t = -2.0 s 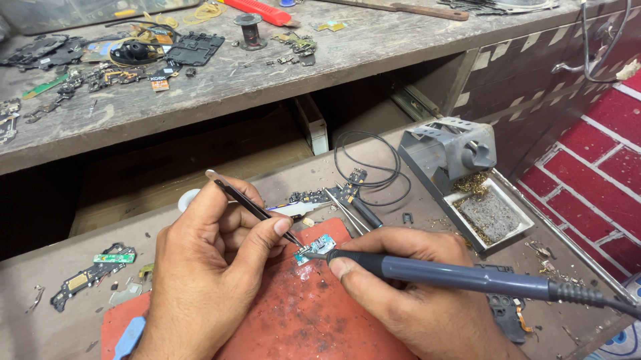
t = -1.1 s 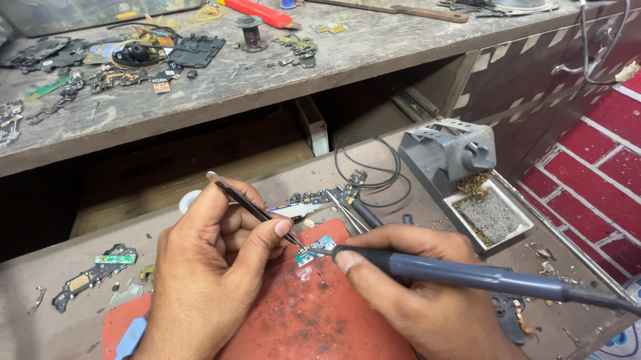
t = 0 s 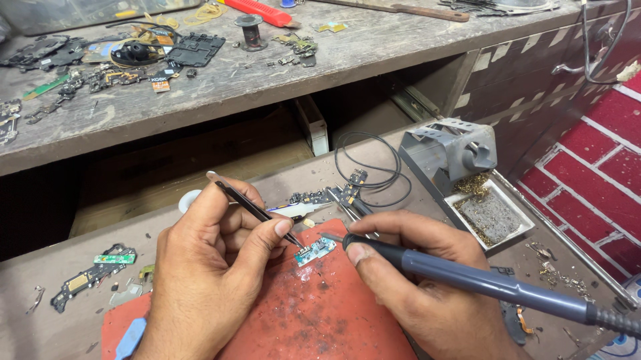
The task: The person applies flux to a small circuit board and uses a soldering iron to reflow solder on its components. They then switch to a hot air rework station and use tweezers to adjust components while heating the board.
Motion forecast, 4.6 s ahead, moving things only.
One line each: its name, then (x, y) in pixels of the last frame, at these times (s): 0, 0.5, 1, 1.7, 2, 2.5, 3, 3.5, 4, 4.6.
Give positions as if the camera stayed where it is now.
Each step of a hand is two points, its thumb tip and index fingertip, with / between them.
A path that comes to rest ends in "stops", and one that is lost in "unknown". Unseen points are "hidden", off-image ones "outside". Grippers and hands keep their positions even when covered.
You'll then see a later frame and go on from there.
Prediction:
blue-grey soldering iron: (476, 280) (461, 238) (459, 237) (457, 242) stops
right hand: (358, 255)/(358, 234) (355, 252)/(357, 237) (353, 254)/(354, 242) stops

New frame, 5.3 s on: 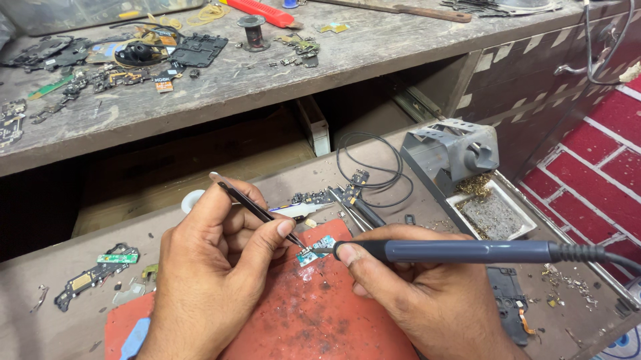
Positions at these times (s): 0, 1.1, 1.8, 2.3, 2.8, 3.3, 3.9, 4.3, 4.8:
blue-grey soldering iron: (459, 251) (456, 254) (453, 256) (456, 254) (453, 263) (458, 253) (454, 257) (460, 253) (456, 251)

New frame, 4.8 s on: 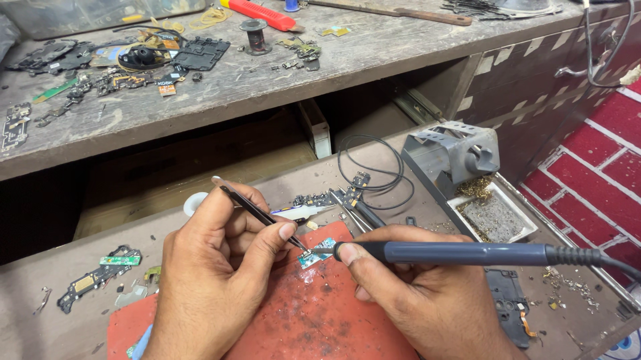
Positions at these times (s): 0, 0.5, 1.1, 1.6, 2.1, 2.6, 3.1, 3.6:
blue-grey soldering iron: (457, 253) (453, 254) (460, 252) (483, 264) (496, 248) (529, 134) (471, 133) (412, 180)
black pointed tweezers: (258, 213) (258, 213) (257, 213) (246, 204) (228, 184) (216, 166) (285, 154) (306, 160)
left hand: (282, 228)/(269, 217) (283, 227)/(269, 215) (282, 227)/(268, 214) (272, 217)/(258, 203) (250, 203)/(243, 148) (227, 197)/(229, 135) (286, 177)/(288, 165) (309, 178)/(307, 164)
right hand: (350, 256)/(356, 250) (350, 256)/(354, 249) (351, 254)/(355, 247) (371, 247)/(367, 230) (384, 228)/(396, 207) (450, 138)/(447, 137) (401, 153)/(401, 152) (360, 187)/(363, 178)

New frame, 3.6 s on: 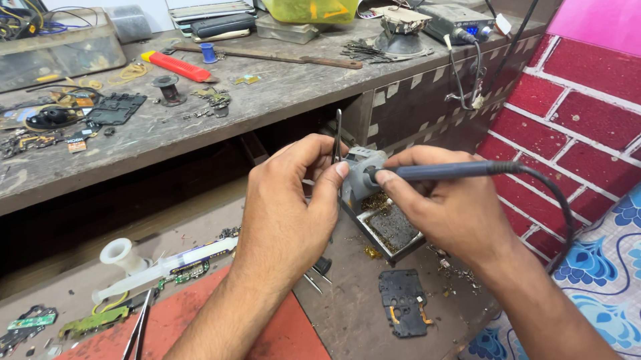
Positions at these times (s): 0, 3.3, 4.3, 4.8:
blue-grey soldering iron: (436, 172) hidden hidden (499, 194)
black pointed tweezers: (337, 150) (361, 40) hidden hidden
left hand: (339, 167)/(337, 154) (248, 53)/(223, 30) unknown
right hand: (385, 179)/(386, 170) (340, 23)/(357, 62) unknown

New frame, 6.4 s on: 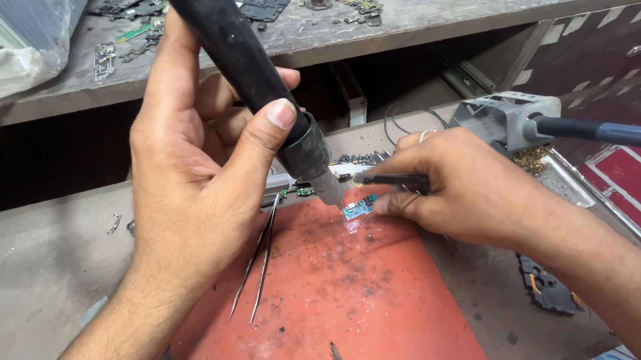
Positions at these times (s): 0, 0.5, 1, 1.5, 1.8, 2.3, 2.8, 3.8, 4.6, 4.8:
black pointed tweezers: (411, 181) (418, 181) (414, 202) (401, 217) (490, 156) (502, 185) (488, 196) (477, 205) (454, 166) (466, 164)
small blue circuit board: (361, 207) (367, 217) (372, 208) (364, 215) (370, 220) stops
black hot air gun handpiece: (254, 80) (258, 77) (240, 82) (247, 78) (293, 78) (304, 81) (296, 84) (288, 94) (280, 94) (280, 94)
left hand: (283, 105)/outside (287, 114)/outside (267, 111)/outside (280, 107)/outside (327, 122)/(243, 4) (342, 124)/(261, 13) (343, 119)/(258, 7) (332, 130)/(247, 26) (320, 133)/(236, 31) (322, 131)/(237, 30)
right hand: (379, 211)/(363, 183) (379, 200)/(373, 173) (374, 225)/(370, 182) (393, 232)/(365, 199) (457, 160)/(432, 166) (452, 191)/(438, 202) (450, 208)/(436, 195) (442, 218)/(436, 201) (442, 173)/(433, 162) (443, 168)/(434, 156)

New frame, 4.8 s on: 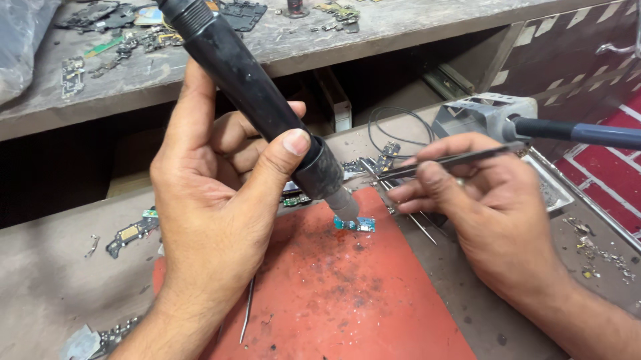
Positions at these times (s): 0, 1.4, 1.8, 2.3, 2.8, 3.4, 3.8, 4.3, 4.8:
black pointed tweezers: (446, 162) (447, 191) (431, 201) (433, 192) (438, 195) (412, 206) (429, 189) (437, 185) (438, 187)
small blue circuit board: (355, 224) (355, 224) (355, 224) (346, 219) (346, 219) (347, 212) stops
black hot air gun handpiece: (256, 98) (252, 92) (242, 92) (243, 91) (236, 86) (235, 84) (238, 84) (242, 87) (247, 91)
left hand: (300, 134)/(208, 33) (296, 133)/(204, 32) (291, 126)/(193, 24) (290, 129)/(195, 32) (286, 127)/(191, 29) (286, 124)/(189, 21) (288, 127)/(190, 27) (289, 135)/(196, 38) (296, 133)/(203, 33)
right hand: (423, 167)/(414, 155) (428, 200)/(431, 183) (414, 214)/(415, 197) (416, 203)/(415, 184) (420, 204)/(417, 193) (400, 216)/(389, 202) (413, 199)/(401, 186) (420, 194)/(413, 182) (422, 196)/(417, 183)

